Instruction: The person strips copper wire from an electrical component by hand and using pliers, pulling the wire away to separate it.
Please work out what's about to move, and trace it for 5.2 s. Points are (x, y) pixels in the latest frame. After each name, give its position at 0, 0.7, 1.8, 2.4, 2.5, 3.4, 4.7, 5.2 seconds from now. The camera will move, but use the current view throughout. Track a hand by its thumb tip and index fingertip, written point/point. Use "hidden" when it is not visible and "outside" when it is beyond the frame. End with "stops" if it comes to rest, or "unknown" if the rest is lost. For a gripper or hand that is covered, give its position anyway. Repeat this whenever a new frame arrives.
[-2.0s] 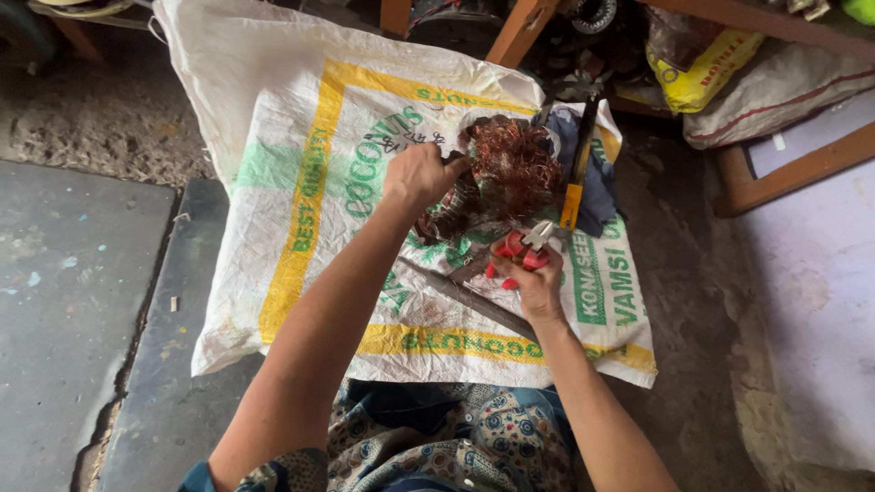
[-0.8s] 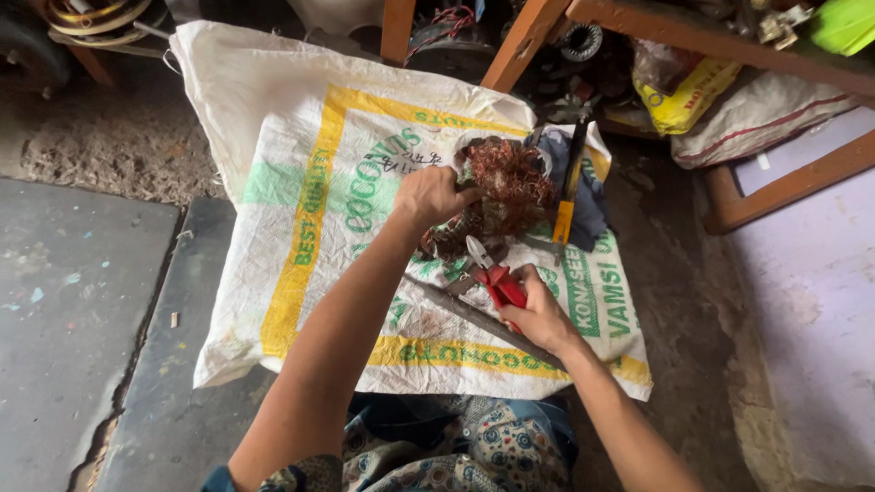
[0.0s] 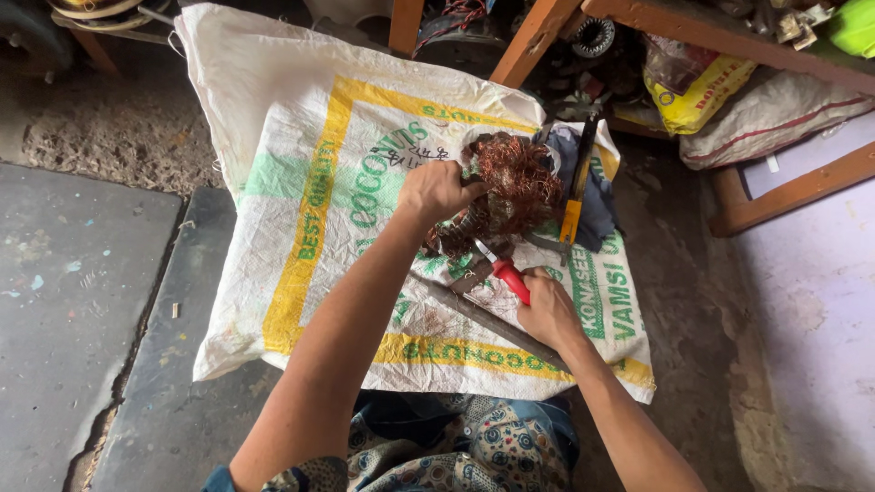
right hand: (531, 307)/(530, 301) (524, 309)/(528, 298) (505, 290)/(517, 288) (483, 300)/(511, 292) (490, 295)/(516, 294) (523, 295)/(527, 259) (500, 289)/(516, 285) (522, 304)/(526, 268)

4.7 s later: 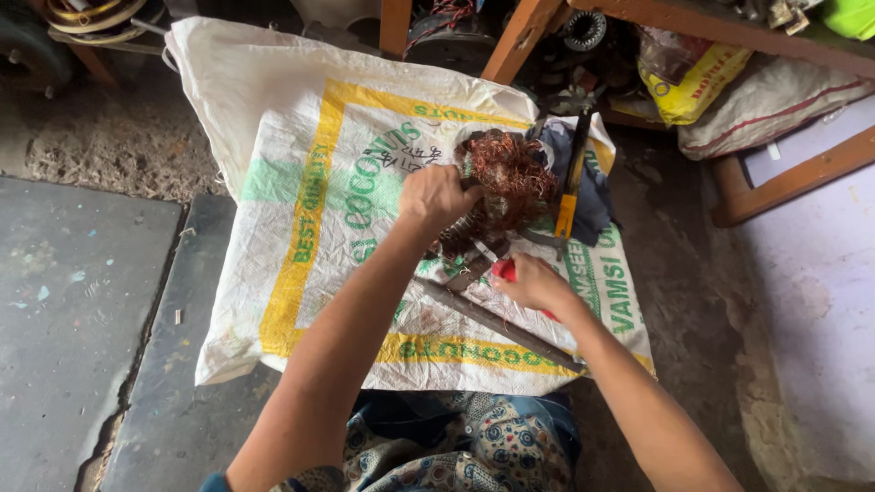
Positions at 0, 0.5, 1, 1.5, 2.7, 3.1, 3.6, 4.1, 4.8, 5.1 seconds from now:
red-handled pliers: (507, 272) (508, 271) (505, 272) (455, 292) (506, 267) (501, 263) (502, 264) (502, 264) (505, 260) (509, 260)
right hand: (497, 282)/(513, 278) (519, 297)/(523, 260) (484, 286)/(508, 292) (462, 323)/(467, 307) (522, 292)/(520, 284) (516, 287)/(512, 290) (504, 274)/(513, 270) (482, 275)/(510, 284) (483, 294)/(511, 283) (496, 278)/(500, 276)

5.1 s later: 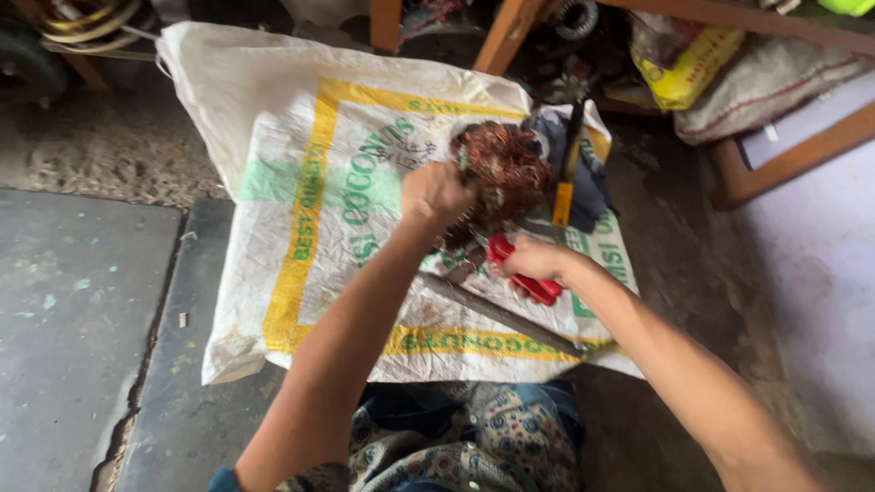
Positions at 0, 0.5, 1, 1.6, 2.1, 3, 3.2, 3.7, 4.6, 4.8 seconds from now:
right hand: (493, 277)/(497, 275) (516, 293)/(518, 266) (529, 302)/(523, 296) (509, 289)/(513, 294) (505, 280)/(506, 285) (476, 291)/(504, 278) (479, 292)/(498, 272) (500, 274)/(491, 268) (513, 304)/(515, 274) (515, 299)/(516, 282)

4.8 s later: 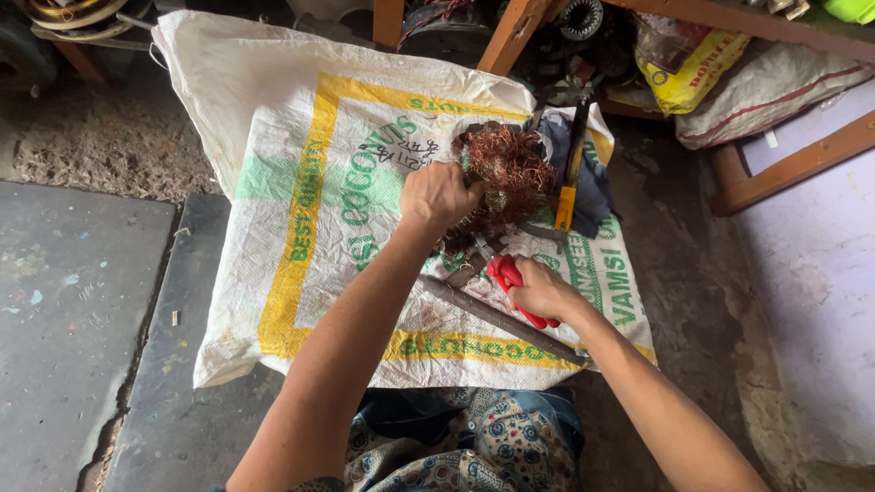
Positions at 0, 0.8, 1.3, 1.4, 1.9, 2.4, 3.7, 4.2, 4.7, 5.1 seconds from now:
red-handled pliers: (506, 275) (501, 269) (501, 267) (502, 266) (502, 268) (501, 260) (503, 256) (491, 257) stops
right hand: (516, 301)/(517, 284) (501, 280)/(505, 289) (502, 284)/(509, 285) (494, 278)/(513, 266) (475, 291)/(503, 287) (492, 286)/(501, 264) (511, 289)/(497, 279) (512, 282)/(506, 279) (491, 262)/(491, 257) (474, 289)/(504, 273)

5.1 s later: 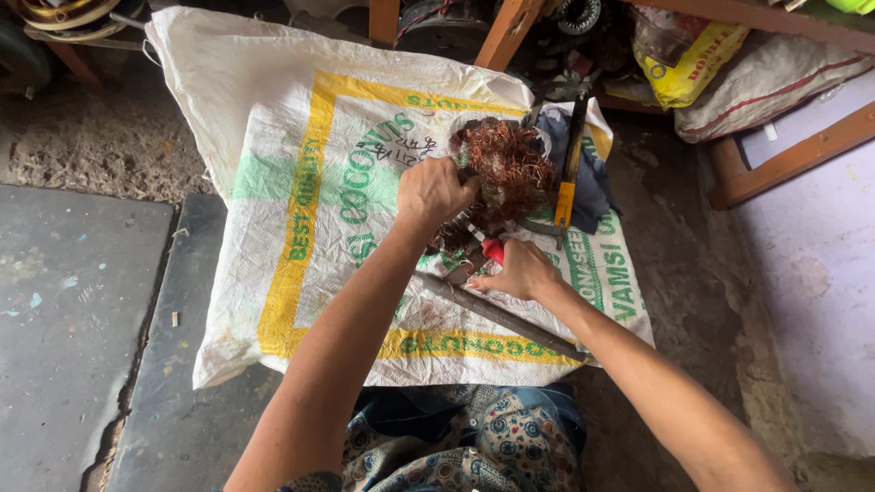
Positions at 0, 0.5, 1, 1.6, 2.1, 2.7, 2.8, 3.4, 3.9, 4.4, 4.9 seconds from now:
right hand: (472, 287)/(503, 271) (482, 288)/(499, 270) (500, 280)/(502, 269) (475, 262)/(489, 263) (490, 275)/(496, 267) (466, 280)/(496, 274) (469, 279)/(493, 269) (514, 274)/(508, 263) (509, 290)/(506, 266) (502, 288)/(500, 277) (494, 273)/(502, 253)

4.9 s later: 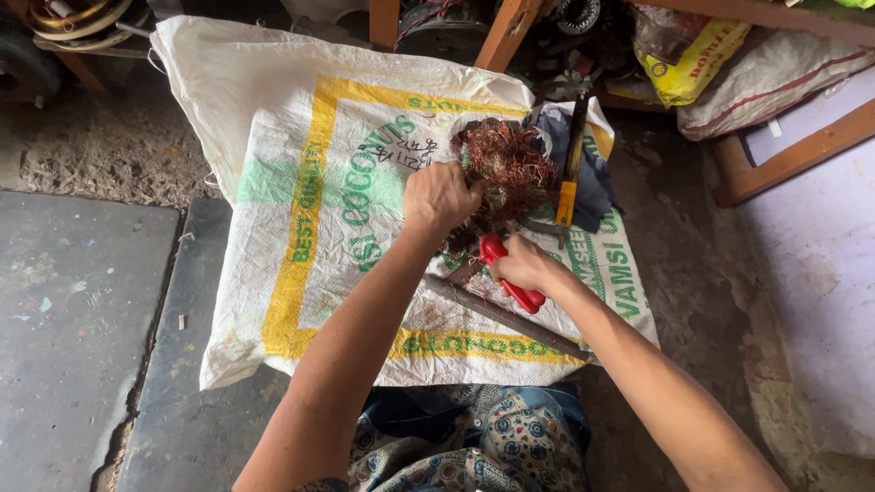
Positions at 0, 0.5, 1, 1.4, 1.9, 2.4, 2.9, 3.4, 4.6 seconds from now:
red-handled pliers: (498, 258) (502, 266) (497, 260) (503, 263) (507, 266) (492, 250) (502, 243) (511, 257) (531, 252)
left hand: (486, 183)/(449, 199) (488, 183)/(450, 200) (492, 189)/(450, 204) (482, 183)/(448, 200) (486, 180)/(450, 197) (472, 168)/(435, 195) (474, 172)/(435, 197) (499, 201)/(457, 205) (472, 181)/(462, 182)
right hand: (498, 276)/(505, 257) (485, 273)/(491, 274) (473, 290)/(505, 280) (497, 291)/(502, 291) (521, 284)/(527, 280) (494, 263)/(508, 248) (504, 264)/(520, 260) (527, 273)/(512, 263) (538, 268)/(554, 248)

